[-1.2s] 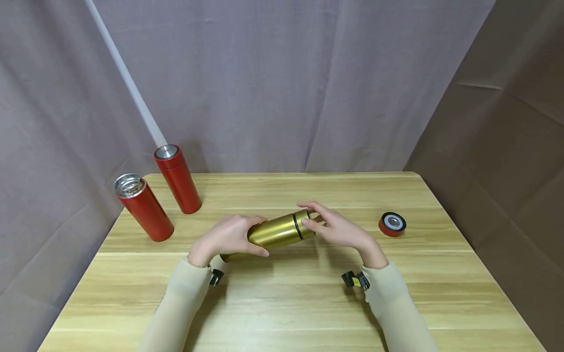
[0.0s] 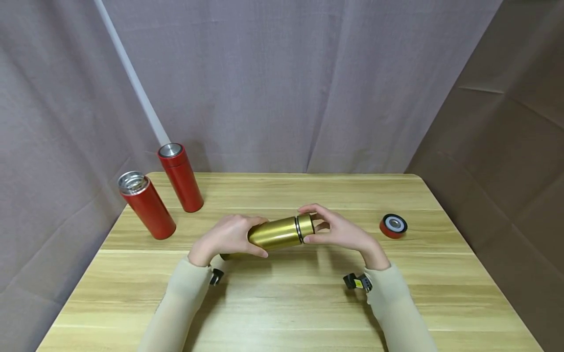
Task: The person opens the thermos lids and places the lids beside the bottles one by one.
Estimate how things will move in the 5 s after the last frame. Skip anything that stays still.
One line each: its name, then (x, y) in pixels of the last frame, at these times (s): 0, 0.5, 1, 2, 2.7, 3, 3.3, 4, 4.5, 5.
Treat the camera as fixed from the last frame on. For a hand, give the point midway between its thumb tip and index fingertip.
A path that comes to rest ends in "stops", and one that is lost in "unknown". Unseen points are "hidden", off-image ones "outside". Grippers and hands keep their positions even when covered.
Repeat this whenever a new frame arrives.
gold thermos bottle: (262, 238) (262, 238) (263, 237) (264, 235) (262, 234) (262, 234) (261, 233) (258, 223) (228, 206) (209, 198)
gold thermos lid: (307, 227) (308, 228) (309, 228) (323, 223) (389, 208) (420, 208) (435, 219) (430, 229) (427, 232) (427, 232)
left hand: (278, 239) (279, 239) (279, 239) (276, 238) (275, 237) (275, 237) (275, 237) (270, 225) (239, 211) (223, 197)
right hand: (310, 224) (311, 222) (313, 221) (327, 224) (397, 203) (427, 203) (444, 213) (440, 225) stops

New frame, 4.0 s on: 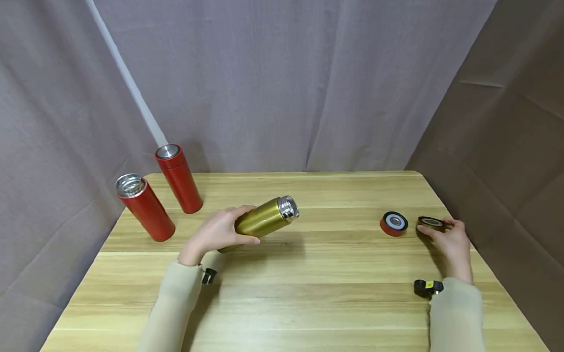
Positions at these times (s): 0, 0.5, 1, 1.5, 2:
gold thermos bottle: (256, 223) (227, 207) (207, 199) (221, 186) (223, 179)
left hand: (269, 225) (238, 212) (221, 198) (233, 184) (236, 177)

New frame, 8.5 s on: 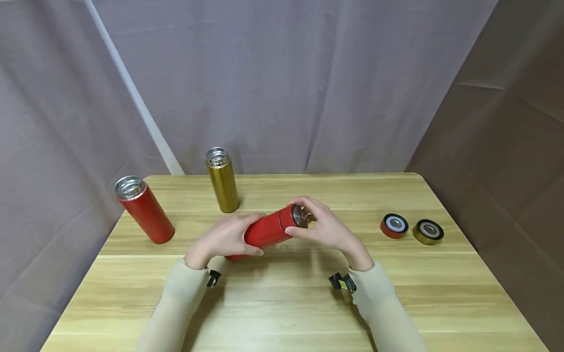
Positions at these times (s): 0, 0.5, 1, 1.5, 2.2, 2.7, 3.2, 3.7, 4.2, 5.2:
red thermos lid: (293, 219) (293, 218) (292, 222) (292, 222) (293, 224) (294, 227) (296, 231) (296, 227) stops
right hand: (296, 218) (298, 213) (295, 223) (298, 216) (298, 219) (298, 227) (301, 230) (301, 221) (300, 225) (301, 219)

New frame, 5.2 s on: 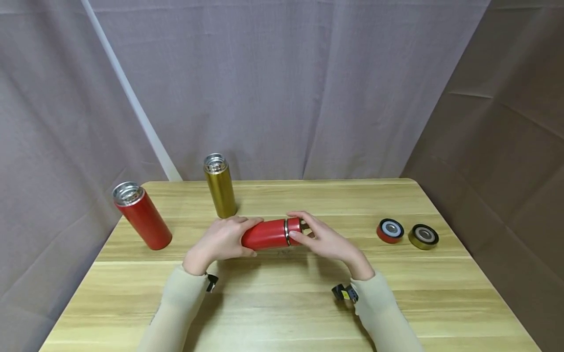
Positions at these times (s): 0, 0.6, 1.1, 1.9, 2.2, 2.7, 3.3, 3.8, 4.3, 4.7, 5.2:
red thermos lid: (295, 232) (295, 231) (297, 231) (299, 233) (298, 232) (300, 235) (301, 235) (300, 234) (302, 230) (319, 218) (354, 211)
right hand: (297, 224) (298, 220) (300, 232) (297, 234) (298, 233) (299, 238) (301, 239) (302, 236) (306, 232) (321, 218) (359, 205)

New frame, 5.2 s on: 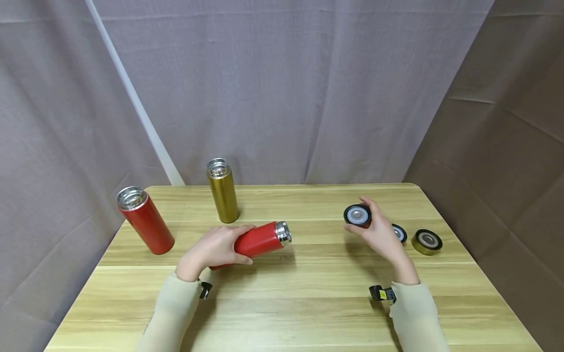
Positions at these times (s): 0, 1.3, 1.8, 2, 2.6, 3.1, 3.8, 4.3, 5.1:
red thermos bottle: (251, 242) (250, 240) (247, 228) (246, 228) (238, 217) (203, 202) (199, 209) stops
red thermos lid: (357, 216) (426, 247) (417, 259) (415, 261) stops
left hand: (265, 244) (265, 242) (260, 230) (259, 229) (250, 218) (217, 199) (212, 207) stops
right hand: (362, 210) (428, 239) (419, 250) (415, 253) (409, 251) stops

